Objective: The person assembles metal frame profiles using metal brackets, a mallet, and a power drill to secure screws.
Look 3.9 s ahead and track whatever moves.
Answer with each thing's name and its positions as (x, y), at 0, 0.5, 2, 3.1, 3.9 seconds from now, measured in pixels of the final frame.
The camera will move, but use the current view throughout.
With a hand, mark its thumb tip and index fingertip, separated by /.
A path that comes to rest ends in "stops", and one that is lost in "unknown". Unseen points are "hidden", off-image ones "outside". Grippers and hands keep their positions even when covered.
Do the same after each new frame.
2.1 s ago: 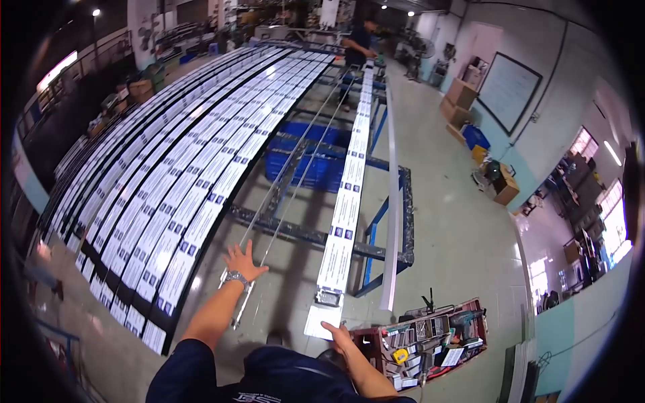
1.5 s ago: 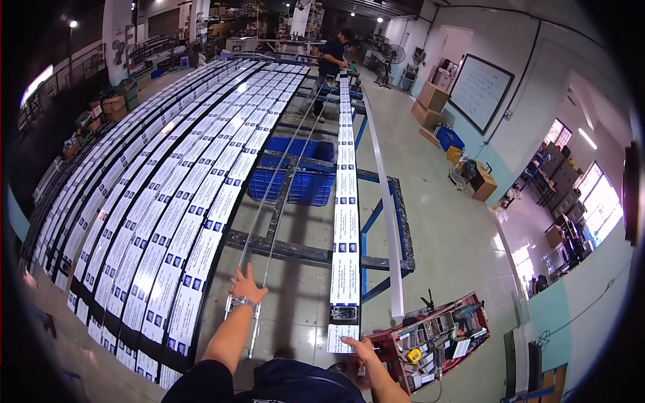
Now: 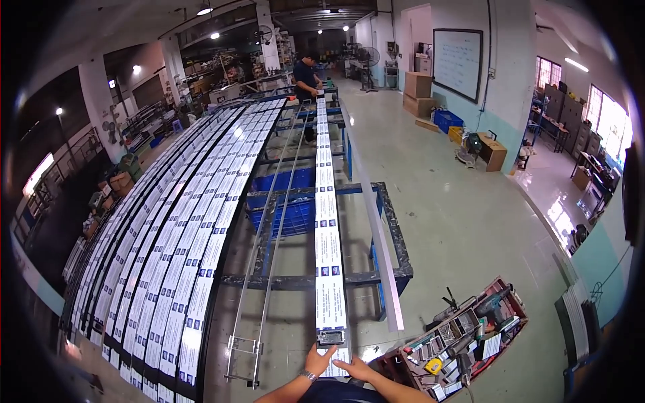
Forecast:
long black profile with white printed film: (326, 210) (323, 209) (338, 200) (325, 227) (327, 244)
left hand: (334, 347)/(323, 345) (334, 348)/(325, 345) (330, 348)/(326, 342) (335, 351)/(342, 352) (347, 357)/(342, 358)
right hand: (334, 362)/(336, 358) (336, 361)/(338, 357) (332, 361)/(332, 357) (334, 371)/(354, 364) (340, 366)/(344, 356)

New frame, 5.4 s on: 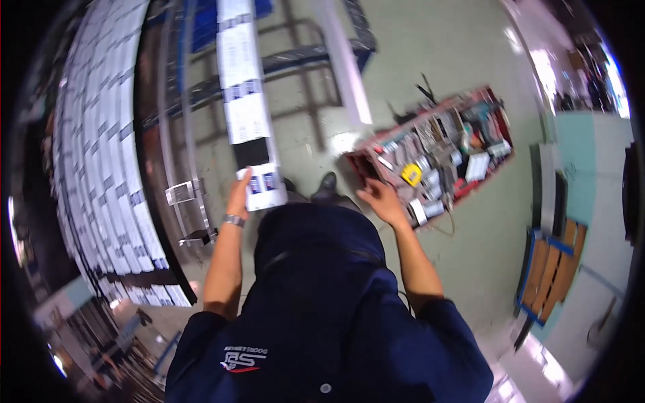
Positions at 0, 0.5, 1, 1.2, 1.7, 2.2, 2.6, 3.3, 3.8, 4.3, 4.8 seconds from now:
long black profile with white printed film: (242, 81) (231, 42) (228, 7) (212, 6) (237, 111) stops
long twin-rail aluminium jig: (175, 111) (175, 111) (172, 45) (166, 49) (173, 88) (180, 52) (212, 36) (266, 138) stops
left hand: (248, 169)/(258, 174) (187, 187)/(174, 181) (192, 211)/(187, 217) (190, 212)/(188, 212) (173, 203)/(181, 196) (155, 187)/(153, 199) (216, 185)/(219, 185) (245, 196)/(242, 196) (243, 187)/(238, 180) (245, 188)/(239, 178) (249, 183)/(233, 168)
right hand: (359, 195)/(368, 181) (271, 180)/(287, 167) (276, 164)/(296, 159) (261, 167)/(286, 144) (186, 181)/(181, 188) (201, 174)/(198, 157) (251, 175)/(252, 152) (278, 185)/(277, 175) (276, 178)/(277, 163) (276, 176)/(277, 165) (278, 176)/(283, 158)

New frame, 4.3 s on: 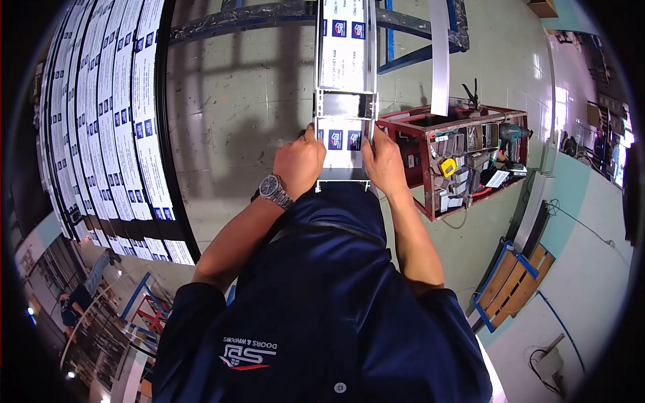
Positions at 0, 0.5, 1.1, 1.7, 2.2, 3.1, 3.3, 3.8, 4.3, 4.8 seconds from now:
long twin-rail aluminium jig: (346, 92) (345, 92) (343, 91) (343, 91) (346, 92) (339, 78) (341, 86) (346, 62) (347, 57) (340, 67)
left hand: (320, 144)/(310, 129) (328, 140)/(304, 115) (329, 95)/(330, 97) (331, 91)/(330, 94) (336, 83)/(334, 77) (327, 76)/(337, 82) (324, 80)/(329, 81) (318, 83)/(322, 81) (314, 79)/(323, 80) (306, 77)/(314, 85)
right hand: (366, 142)/(366, 129) (361, 141)/(365, 122) (369, 65)/(358, 78) (373, 65)/(355, 76) (412, 163)/(382, 139) (367, 69)/(372, 78) (367, 56)/(354, 72) (366, 58)/(371, 65) (368, 59)/(367, 68) (441, 157)/(442, 157)

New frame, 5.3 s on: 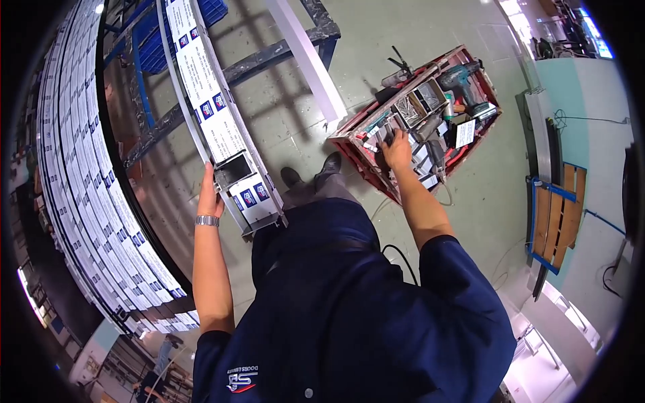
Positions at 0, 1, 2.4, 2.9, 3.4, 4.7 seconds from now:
short grey hollow aluminium bracket: (388, 138) (253, 182) (222, 178) stops
left hand: (207, 162)/(222, 157) (213, 161)/(217, 152) (220, 194)/(204, 172) (224, 189)/(210, 169) stops
right hand: (382, 143)/(395, 131) (266, 172)/(251, 186) (243, 181)/(227, 158) (247, 179)/(234, 154) (246, 182)/(236, 150) (242, 180)/(227, 158)

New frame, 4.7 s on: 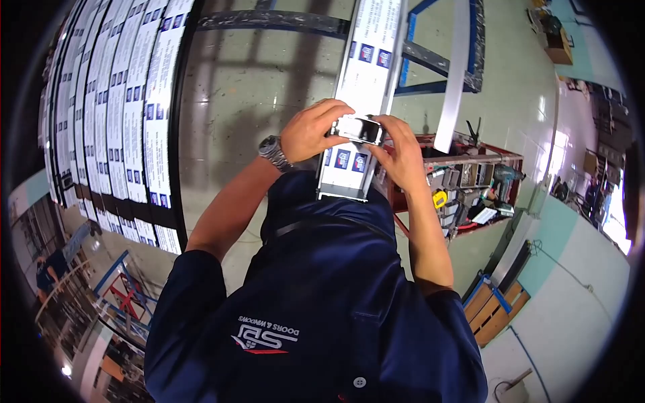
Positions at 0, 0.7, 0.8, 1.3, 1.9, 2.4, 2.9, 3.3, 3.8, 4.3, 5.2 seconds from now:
short grey hollow aluminium bracket: (358, 129) (364, 130) (365, 130) (365, 130) (366, 132) (362, 130) (361, 130) (360, 130) (383, 125) (381, 126) (364, 115)
left hand: (345, 140)/(353, 112) (351, 142)/(360, 115) (350, 141)/(359, 115) (349, 140)/(360, 115) (350, 142)/(359, 116) (348, 141)/(357, 110) (351, 143)/(363, 101) (349, 143)/(362, 102) (334, 143)/(326, 112) (330, 138)/(332, 118) (363, 135)/(355, 102)
right hand: (371, 146)/(378, 119) (377, 148)/(386, 122) (376, 149)/(387, 122) (378, 150)/(387, 121) (378, 149)/(386, 123) (377, 149)/(385, 122) (376, 149)/(386, 121) (377, 150)/(386, 120) (384, 147)/(394, 121) (386, 148)/(397, 122) (374, 151)/(399, 126)

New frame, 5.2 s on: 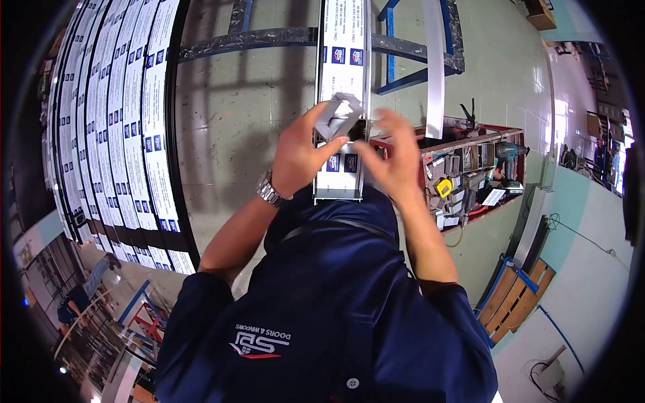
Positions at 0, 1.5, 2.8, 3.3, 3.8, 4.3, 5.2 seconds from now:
short grey hollow aluminium bracket: (339, 116) (340, 131) (338, 130) (338, 131) (342, 129) stops
left hand: (341, 135)/(329, 105) (330, 144)/(335, 115) (325, 143)/(329, 115) (326, 143)/(330, 111) (329, 143)/(337, 116) (328, 144)/(338, 118) (329, 147)/(342, 116)
right hand: (356, 149)/(374, 119) (357, 144)/(353, 117) (355, 144)/(350, 114) (355, 143)/(352, 115) (356, 149)/(355, 113) (361, 148)/(357, 117) (354, 147)/(358, 118)

